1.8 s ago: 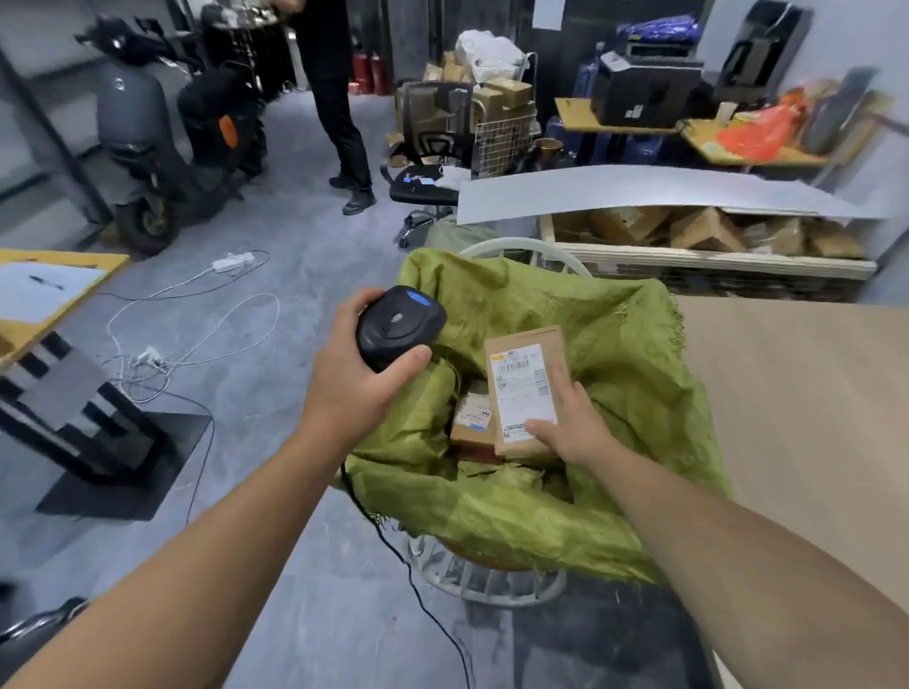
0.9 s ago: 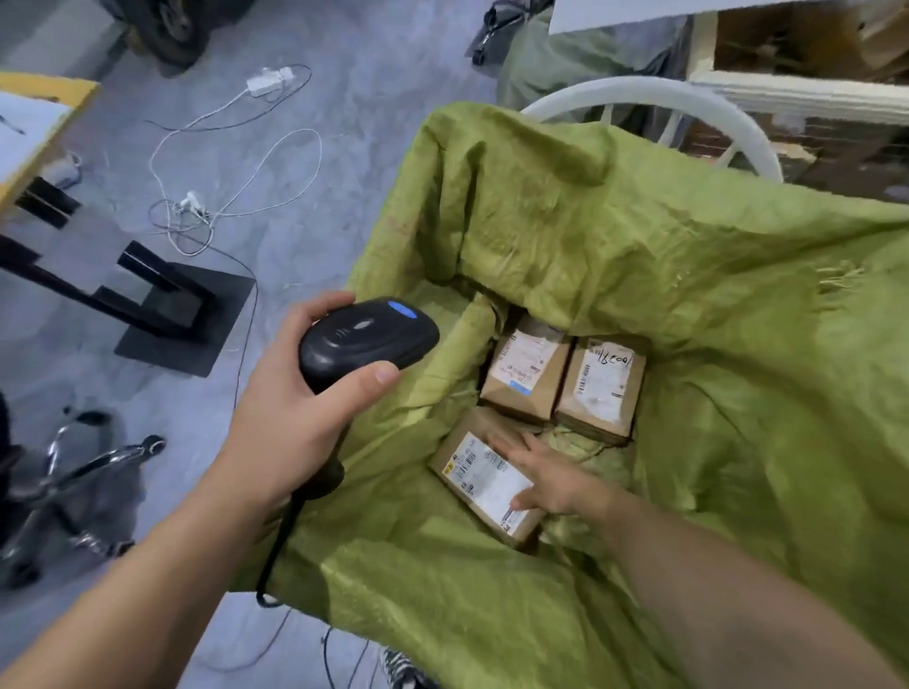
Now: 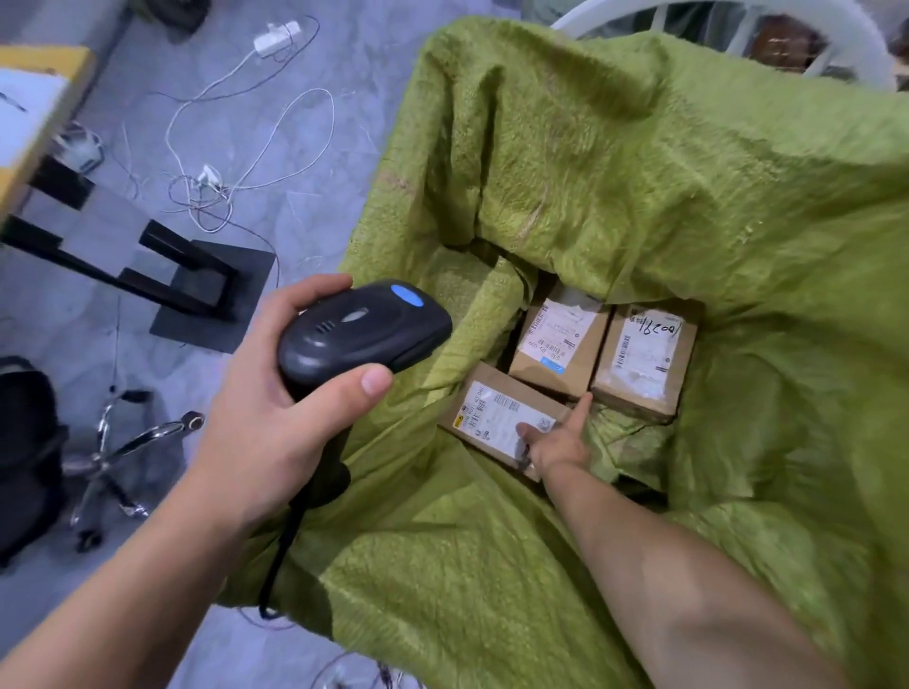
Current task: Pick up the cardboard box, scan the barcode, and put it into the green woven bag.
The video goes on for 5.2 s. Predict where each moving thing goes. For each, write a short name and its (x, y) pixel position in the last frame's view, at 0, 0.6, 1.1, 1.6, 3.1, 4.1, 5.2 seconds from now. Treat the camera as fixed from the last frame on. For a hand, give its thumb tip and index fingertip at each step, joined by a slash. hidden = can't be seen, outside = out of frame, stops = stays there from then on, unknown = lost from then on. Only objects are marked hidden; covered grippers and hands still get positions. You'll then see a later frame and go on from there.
black handheld barcode scanner: (361, 334) (300, 365) hidden hidden hidden hidden hidden
left hand: (380, 382)/(356, 282) (325, 424)/(289, 301) unknown
right hand: (520, 427)/(591, 392) (560, 404)/(597, 386) outside unknown

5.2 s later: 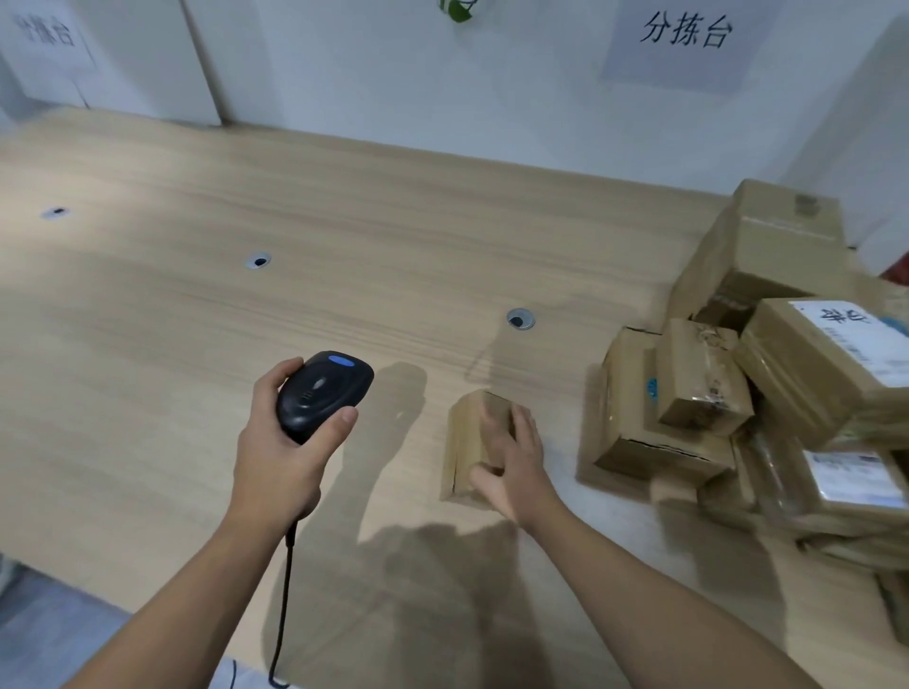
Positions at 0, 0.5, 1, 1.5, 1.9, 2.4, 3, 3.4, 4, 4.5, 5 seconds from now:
black handheld barcode scanner: (324, 393) (347, 391) (343, 394) (363, 403) (301, 406) (13, 450) outside outside outside outside outside
small cardboard box with full white label: (479, 446) (522, 452) (497, 455) (501, 450) (450, 357) (250, 286) outside outside outside outside outside
left hand: (351, 414)/(308, 364) (373, 411)/(335, 362) (367, 414)/(327, 364) (387, 427)/(350, 371) (328, 435)/(288, 374) (36, 473)/(9, 406) outside outside outside outside outside
right hand: (473, 468)/(475, 402) (485, 440)/(516, 390) (506, 466)/(518, 407) (487, 498)/(529, 423) (442, 414)/(481, 319) (284, 341)/(307, 238) outside outside outside outside outside

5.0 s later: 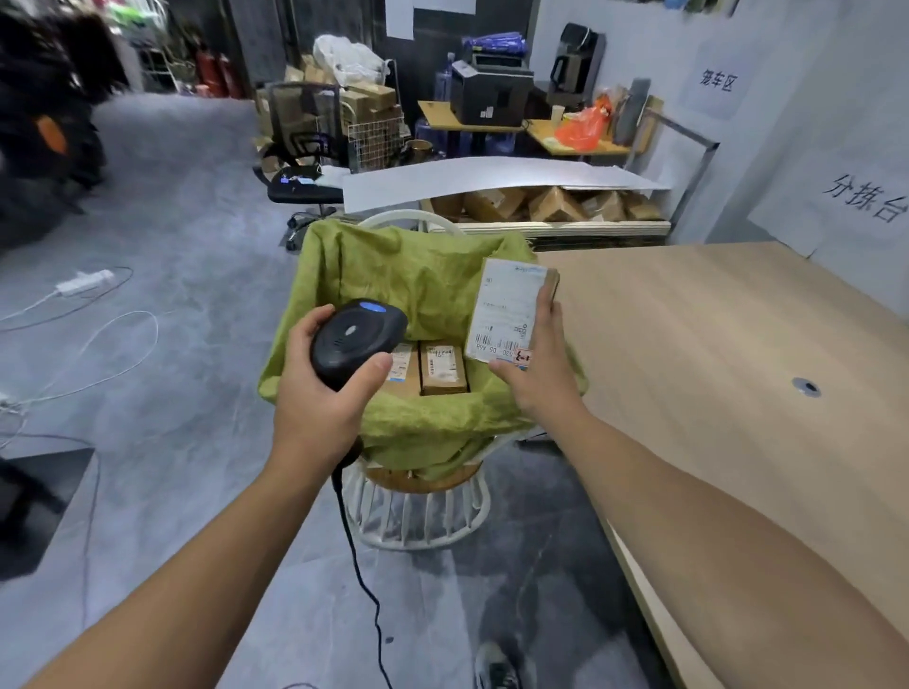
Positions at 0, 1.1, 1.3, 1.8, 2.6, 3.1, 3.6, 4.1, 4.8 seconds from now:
black handheld barcode scanner: (357, 341) (375, 298) (371, 302) (376, 281) (723, 342) hidden hidden hidden hidden
small cardboard box with full white label: (508, 313) (440, 408) (439, 413) (441, 393) hidden hidden hidden hidden hidden
left hand: (388, 361)/(339, 309) (389, 301)/(367, 289) (389, 305)/(363, 297) (392, 285)/(367, 272) (759, 388)/(712, 296) unknown
right hand: (491, 362)/(550, 277) (444, 432)/(451, 392) (442, 438)/(449, 396) (431, 383)/(440, 362) (905, 461)/outside unknown

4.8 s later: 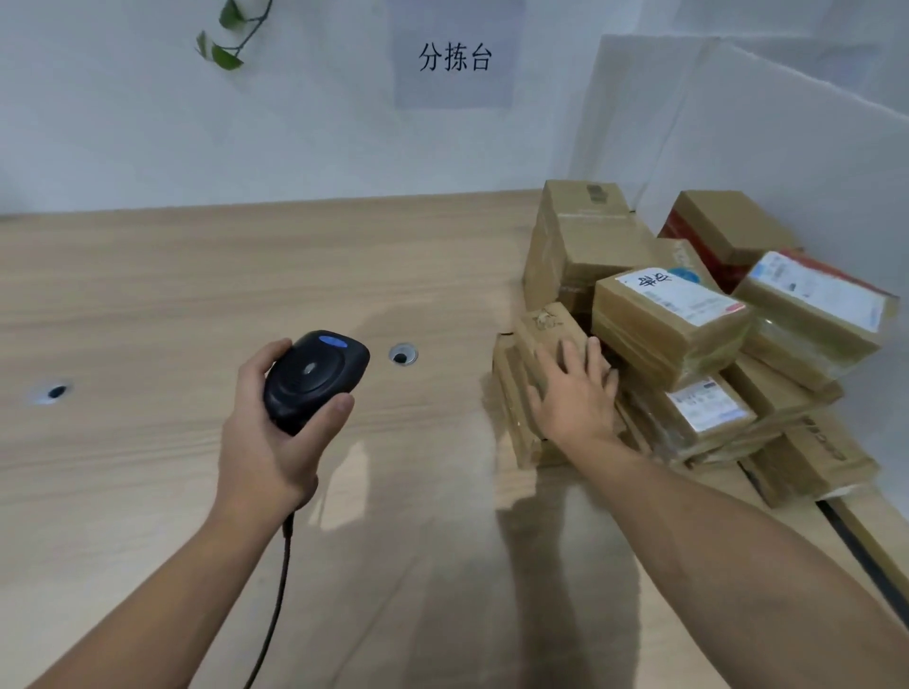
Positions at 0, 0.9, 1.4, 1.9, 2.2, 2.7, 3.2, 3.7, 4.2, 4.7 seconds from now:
black handheld barcode scanner: (314, 378) (180, 518) (164, 530) (178, 539) (163, 562) outside hidden hidden hidden hidden
small cardboard box with handwritten numbers on label: (557, 349) (389, 491) (374, 500) (380, 504) (341, 508) (195, 509) outside outside outside outside
left hand: (344, 405)/(295, 344) (217, 534)/(154, 488) (204, 545)/(139, 499) (219, 556)/(159, 507) (202, 591)/(153, 521) outside unknown
right hand: (532, 384)/(540, 345) (397, 504)/(416, 462) (385, 512)/(390, 466) (368, 537)/(393, 461) (349, 543)/(346, 460) (220, 553)/(186, 461) outside outside outside outside

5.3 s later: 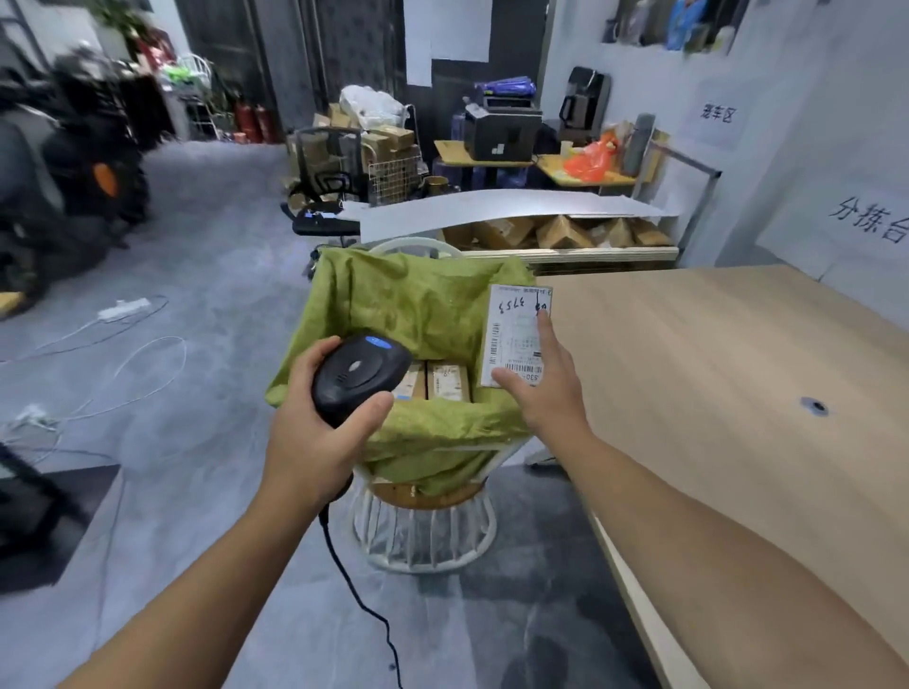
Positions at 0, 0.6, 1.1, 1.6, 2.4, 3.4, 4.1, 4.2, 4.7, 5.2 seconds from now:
black handheld barcode scanner: (359, 376) (313, 286) (350, 296) (338, 316) (341, 295) (651, 370) hidden hidden hidden hidden
small cardboard box with handwritten numbers on label: (516, 335) (421, 333) (388, 374) (374, 374) (373, 379) (373, 379) hidden hidden hidden hidden
left hand: (388, 399)/(350, 341) (334, 302)/(305, 268) (366, 300)/(344, 286) (355, 318)/(331, 313) (358, 298)/(333, 289) (675, 406)/(648, 331) unknown
right hand: (497, 369)/(545, 308) (412, 349)/(439, 313) (383, 378)/(400, 364) (365, 382)/(382, 360) (387, 360)/(396, 356) (800, 511)/(854, 473) unknown

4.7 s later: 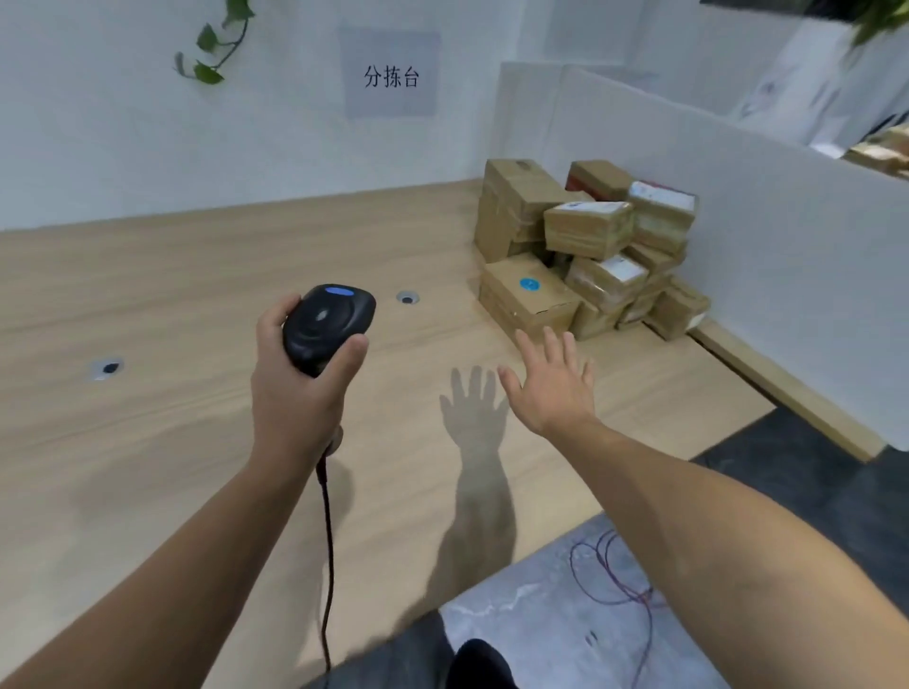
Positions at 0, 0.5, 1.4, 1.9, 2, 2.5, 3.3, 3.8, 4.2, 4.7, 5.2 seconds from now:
black handheld barcode scanner: (327, 327) (408, 283) (418, 283) (357, 318) (348, 323) (361, 339) (374, 281) (326, 318) (79, 474) hidden hidden
cardboard box with blue sticker and 512 label: (528, 297) (528, 297) (464, 318) (442, 340) (437, 340) (417, 382) (393, 263) (337, 245) (170, 298) outside hidden
left hand: (361, 345)/(309, 302) (432, 290)/(388, 262) (445, 287)/(393, 267) (388, 323)/(333, 302) (376, 329)/(325, 306) (389, 343)/(338, 324) (405, 281)/(344, 269) (359, 312)/(294, 306) (129, 464)/(17, 457) unknown
right hand: (507, 363)/(523, 330) (516, 305)/(524, 282) (485, 312)/(478, 302) (435, 351)/(433, 311) (428, 365)/(425, 318) (445, 373)/(444, 340) (416, 294)/(431, 235) (357, 283)/(374, 213) (214, 345)/(215, 251) outside unknown

